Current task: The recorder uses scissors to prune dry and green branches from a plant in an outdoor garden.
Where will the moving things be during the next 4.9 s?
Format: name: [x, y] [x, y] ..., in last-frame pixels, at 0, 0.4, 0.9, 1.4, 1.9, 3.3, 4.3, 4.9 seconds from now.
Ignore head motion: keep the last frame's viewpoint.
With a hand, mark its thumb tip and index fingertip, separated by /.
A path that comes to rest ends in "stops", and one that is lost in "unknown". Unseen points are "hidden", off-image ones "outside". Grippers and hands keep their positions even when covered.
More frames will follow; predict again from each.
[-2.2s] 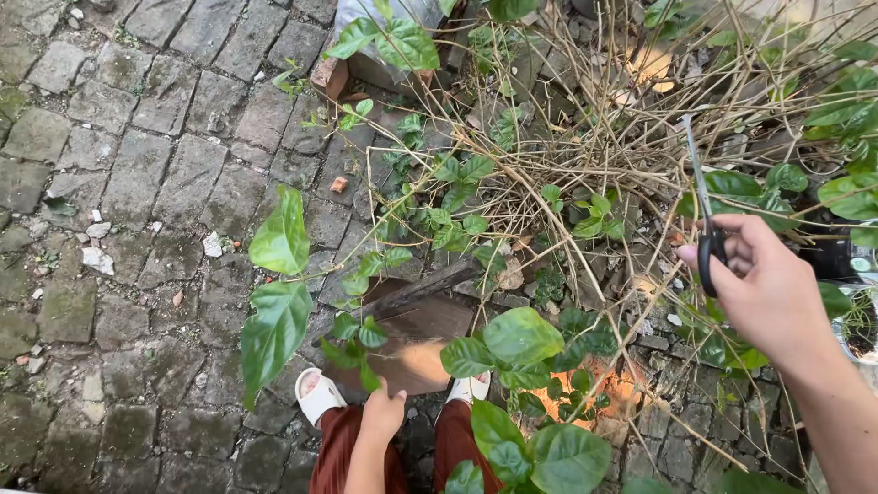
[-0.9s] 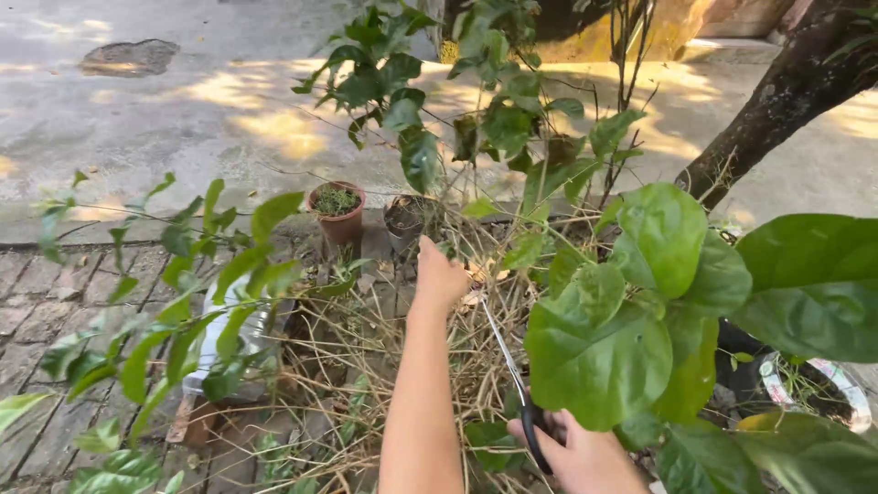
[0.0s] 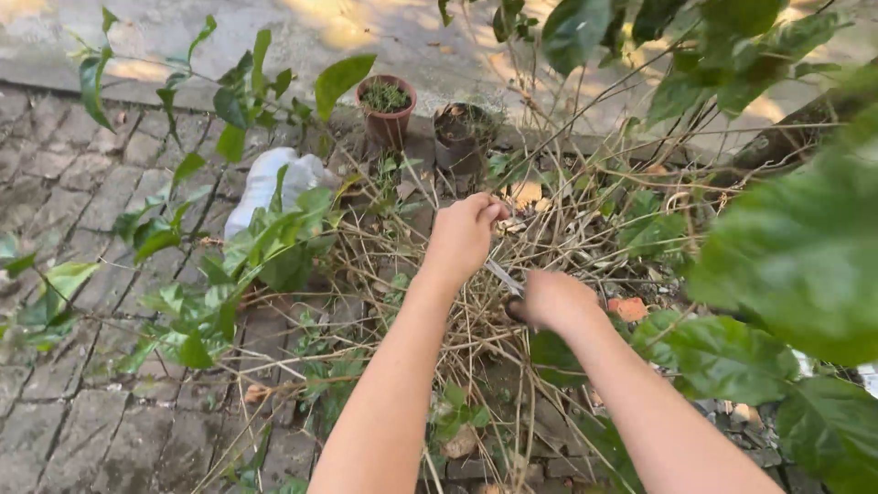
black-handled scissors: [516, 288] [499, 294] [494, 303] [500, 301] [506, 299] [634, 431] [603, 470] outside
thin dry twig: [494, 199] [491, 198] [501, 207] [502, 226] [503, 190] [502, 265] outside outside
left hand: [493, 207]/[501, 213] [493, 205]/[501, 209] [499, 213]/[508, 219] [504, 235]/[514, 241] [509, 193]/[528, 198] [493, 266]/[506, 264] outside outside
right hand: [517, 311]/[538, 297] [498, 301]/[515, 292] [494, 302]/[501, 295] [482, 285]/[494, 296] [497, 294]/[507, 310] [618, 452]/[645, 439] outside/[595, 483] outside

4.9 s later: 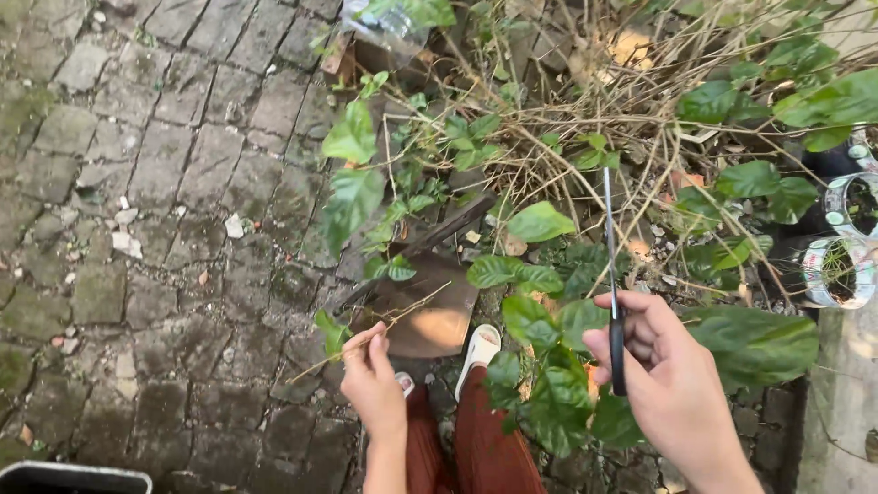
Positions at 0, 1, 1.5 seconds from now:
black-handled scissors: [615, 305] [702, 360] outside
left hand: [377, 338]/[377, 328] [390, 314]/[386, 287] outside
right hand: [594, 342]/[600, 306] [697, 400]/[686, 355] outside

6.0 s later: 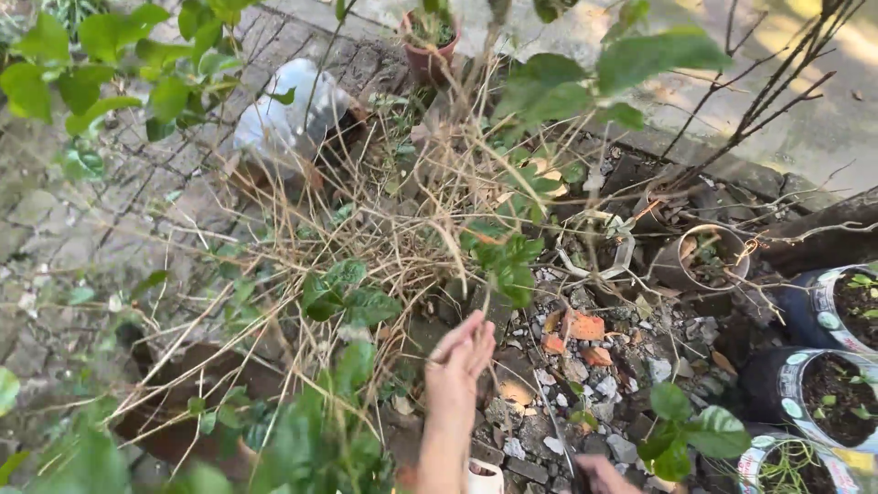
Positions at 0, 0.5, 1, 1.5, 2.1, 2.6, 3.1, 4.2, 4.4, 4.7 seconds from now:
black-handled scissors: hidden [522, 419] outside outside [808, 435] [780, 421] [736, 366] [575, 402] [541, 383] [496, 356]
long tan branch cutting: [483, 316] [449, 368] [439, 386] [472, 318] [517, 330] [550, 339] [524, 354] [494, 388] [497, 393] [496, 399]
left hand: [466, 339]/[475, 319] [437, 368]/[442, 351] [427, 393]/[430, 375] [465, 321]/[468, 303] [533, 307]/[532, 286] [553, 311]/[548, 301] [513, 344]/[543, 326] [500, 374]/[513, 385] [511, 396]/[507, 401] [503, 394]/[499, 393]

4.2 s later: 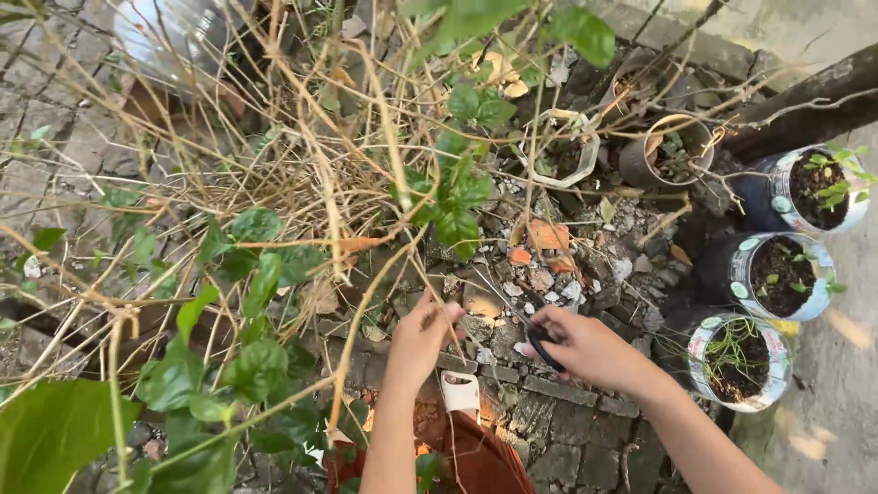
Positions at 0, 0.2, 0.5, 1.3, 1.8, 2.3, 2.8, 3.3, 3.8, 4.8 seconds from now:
black-handled scissors: [525, 322] [493, 306] [448, 280] [438, 262] [439, 260] [424, 257] [418, 262] [423, 258] [425, 262] [411, 251]
long tan branch cutting: [444, 316] [448, 320] [448, 325] [435, 333] [424, 341] [414, 323] [387, 318] [384, 286] [378, 293] [369, 289]
left hand: [449, 301]/[464, 311] [461, 322]/[459, 327] [455, 319]/[451, 318] [448, 335]/[450, 333] [431, 345]/[434, 342] [421, 335]/[406, 297] [394, 341]/[379, 299] [404, 283]/[380, 275] [401, 291]/[412, 292] [378, 302]/[379, 292]
right hand: [525, 347]/[531, 333] [482, 327]/[492, 313] [443, 283]/[475, 291] [423, 269]/[448, 275] [425, 266]/[437, 276] [412, 272]/[417, 262] [403, 264]/[410, 269] [411, 265]/[419, 265] [408, 269]/[417, 269] [408, 274]/[410, 259]

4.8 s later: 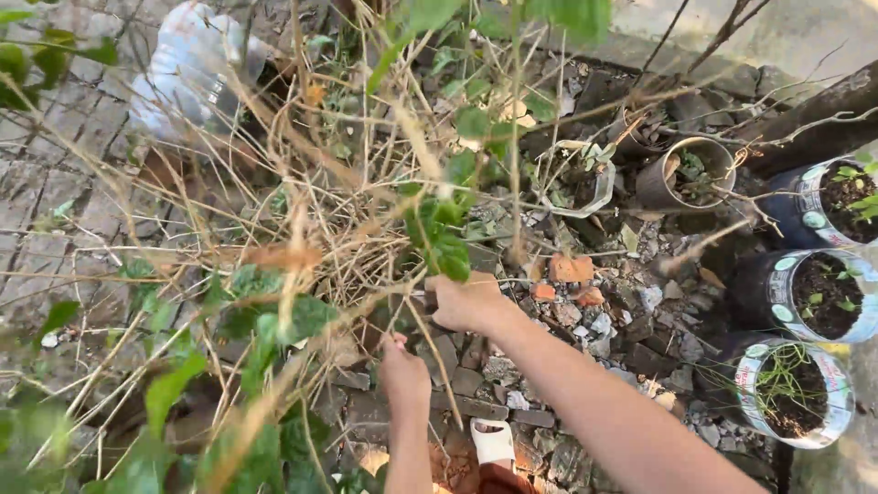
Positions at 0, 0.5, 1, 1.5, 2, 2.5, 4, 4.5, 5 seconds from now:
black-handled scissors: [428, 298] [424, 328] [411, 316] [424, 321] [427, 338] [510, 353] [609, 398] [719, 420] [697, 419]
long tan branch cutting: [390, 338] [383, 338] [384, 335] [387, 333] [391, 359] [471, 387] [473, 362] [504, 242] [498, 264]
left hand: [400, 351]/[400, 340] [376, 335]/[388, 337] [388, 350]/[393, 337] [393, 334]/[395, 323] [390, 363]/[404, 359] [477, 399]/[492, 397] [487, 343]/[484, 323] [518, 238]/[513, 209] [512, 271]/[526, 247]
right hand: [427, 322]/[428, 305] [403, 327]/[402, 333] [413, 327]/[417, 320] [401, 321]/[417, 326] [416, 362]/[434, 359] [490, 356]/[495, 342] [591, 418]/[589, 401] [681, 430]/[688, 418] [672, 427]/[679, 419]

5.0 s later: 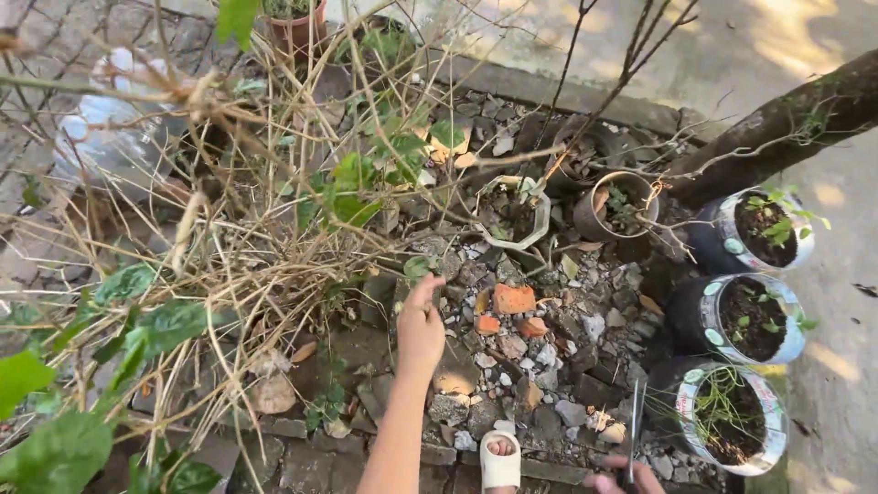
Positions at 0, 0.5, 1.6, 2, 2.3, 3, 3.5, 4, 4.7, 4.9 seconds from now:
black-handled scissors: [632, 453] [634, 449] [601, 345] [575, 349] [599, 322] [637, 249] [665, 287] [691, 291] [581, 296] [499, 299]
long tan branch cutting: [416, 302] [403, 360] [425, 342] [423, 337] [416, 352] [432, 278] [453, 322] [450, 147] [388, 246] [394, 260]
left hand: [430, 309]/[442, 283] [416, 353]/[425, 327] [416, 335]/[416, 328] [418, 329]/[418, 319] [417, 351]/[419, 337] [450, 298]/[433, 248] [472, 331]/[488, 319] [467, 169]/[394, 149] [401, 237]/[402, 242] [404, 254]/[406, 250]
right hand: [608, 464]/[617, 454] [606, 457]/[613, 449] [557, 362]/[564, 352] [540, 367]/[550, 354] [557, 335]/[568, 323] [586, 267]/[615, 241] [621, 304]/[636, 287] [646, 308]/[654, 289] [576, 326]/[587, 305] [515, 325]/[507, 303]

